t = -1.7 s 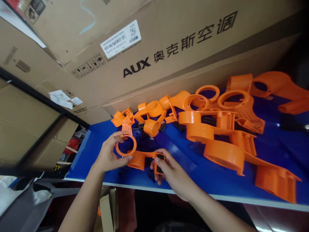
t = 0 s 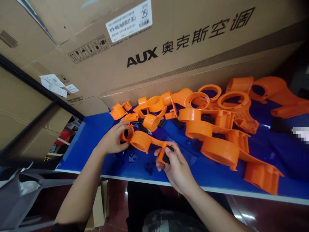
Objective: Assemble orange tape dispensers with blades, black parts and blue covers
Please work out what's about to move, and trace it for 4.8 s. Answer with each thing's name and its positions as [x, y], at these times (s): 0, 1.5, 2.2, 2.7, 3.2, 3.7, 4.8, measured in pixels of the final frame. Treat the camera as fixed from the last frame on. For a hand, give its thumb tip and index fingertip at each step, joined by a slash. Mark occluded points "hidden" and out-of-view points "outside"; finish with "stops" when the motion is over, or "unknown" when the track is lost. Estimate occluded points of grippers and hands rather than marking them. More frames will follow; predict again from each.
black plastic part: [168, 155] [169, 155] [166, 159] [161, 153] [159, 150] stops
left hand: [127, 142]/[131, 129] [169, 167]/[167, 156] [164, 170]/[164, 164] [160, 163]/[160, 159] [158, 158]/[158, 154] [164, 160]/[159, 149] [164, 165]/[165, 163]
right hand: [164, 144]/[165, 143] [172, 142]/[164, 142] [175, 143]/[165, 144] [174, 143]/[165, 144] [170, 145]/[162, 145] [173, 144]/[163, 144] [174, 142]/[164, 144]

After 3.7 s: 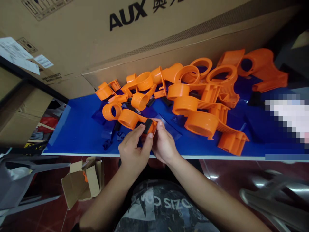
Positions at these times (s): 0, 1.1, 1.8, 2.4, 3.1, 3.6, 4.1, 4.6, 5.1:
orange tape dispenser frame: [137, 120] [138, 120] [138, 120] [137, 125] [136, 124] [137, 124] stops
black plastic part: [147, 126] [147, 126] [148, 126] [148, 128] [148, 132] [155, 131] stops
left hand: [150, 134]/[146, 125] [150, 139]/[151, 137] [150, 138]/[152, 137] [153, 141]/[155, 136] [151, 142]/[155, 136] [154, 142]/[159, 136] [153, 139]/[158, 134] [154, 140]/[158, 137] [154, 141]/[158, 137]

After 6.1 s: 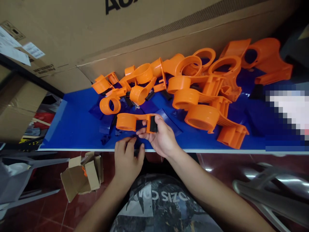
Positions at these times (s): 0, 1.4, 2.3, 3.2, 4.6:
black plastic part: [154, 124] [153, 123] [153, 123] [147, 126] [146, 119]
left hand: [140, 144]/[136, 137] [127, 138]/[127, 130] [151, 139]/[146, 129] [149, 138]/[149, 132] [150, 139]/[152, 135]

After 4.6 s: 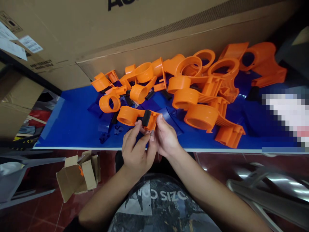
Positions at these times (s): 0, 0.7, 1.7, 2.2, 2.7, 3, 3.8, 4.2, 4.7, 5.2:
black plastic part: [146, 118] [146, 118] [147, 118] [148, 118] [148, 117] [147, 120] [149, 133] [148, 132] [147, 135] [147, 135]
metal blade: hidden hidden hidden hidden hidden [156, 122] [153, 136] [151, 135] [151, 138] [151, 138]
left hand: [151, 138]/[152, 134] [150, 134]/[150, 132] [153, 129]/[153, 127] [150, 129]/[151, 128] [154, 128]/[154, 124] [154, 131]/[155, 127] [148, 143]/[152, 143] [148, 141]/[151, 141] [146, 145]/[150, 146] [148, 143]/[151, 143]

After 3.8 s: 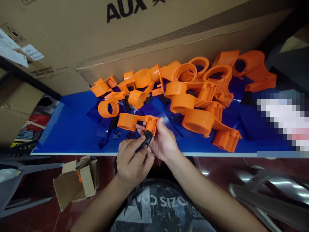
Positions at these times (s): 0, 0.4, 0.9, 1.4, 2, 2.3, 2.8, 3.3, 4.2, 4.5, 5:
orange tape dispenser frame: [137, 121] [137, 121] [136, 121] [137, 121] [136, 122] [136, 122] [135, 124] [134, 122] [135, 121] [135, 121] [134, 114]
black plastic part: [147, 138] [146, 137] [145, 140] [145, 139] [150, 129] [150, 126] [150, 127] [148, 127] [127, 143] [115, 140] [119, 135]
metal blade: [151, 141] [150, 140] [149, 143] [149, 143] [154, 132] [156, 128] [157, 128] [154, 129] [136, 142] [122, 136] [125, 133]
left hand: [146, 147]/[150, 148] [146, 146]/[150, 146] [145, 150]/[149, 151] [147, 147]/[150, 148] [153, 137]/[155, 135] [152, 133]/[154, 130] [155, 136]/[155, 131] [151, 136]/[154, 132] [130, 149]/[131, 147] [120, 143]/[120, 141] [122, 139]/[122, 137]
right hand: [159, 114]/[150, 117] [160, 113]/[149, 118] [160, 113]/[149, 117] [160, 113]/[150, 118] [159, 114]/[150, 119] [160, 114]/[151, 119] [163, 113]/[148, 120] [156, 116]/[151, 120] [157, 114]/[149, 118] [157, 113]/[147, 116] [155, 105]/[147, 110]

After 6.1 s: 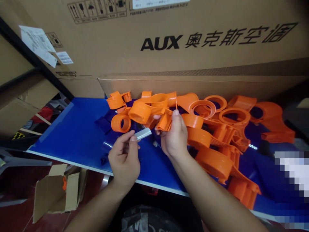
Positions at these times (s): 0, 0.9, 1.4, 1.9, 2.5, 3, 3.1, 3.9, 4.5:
orange tape dispenser frame: [151, 113] [149, 117] [149, 118] [149, 119] [148, 120] [148, 120] stops
metal blade: [143, 134] [156, 137] [159, 136] [159, 135] [160, 136] [155, 135] [156, 134] [158, 135] [164, 138]
left hand: [135, 136]/[134, 132] [150, 143]/[150, 136] [153, 143]/[157, 138] [155, 144]/[159, 139] [154, 142]/[159, 137] [148, 133]/[152, 130] [152, 134]/[154, 129] [154, 129]/[155, 130] [156, 129]/[162, 129]
right hand: [176, 106]/[163, 112] [176, 112]/[161, 119] [174, 113]/[161, 119] [176, 115]/[159, 122] [175, 115]/[158, 122] [175, 115]/[158, 122] [175, 115]/[158, 122] [173, 115]/[159, 122] [171, 118]/[161, 127]

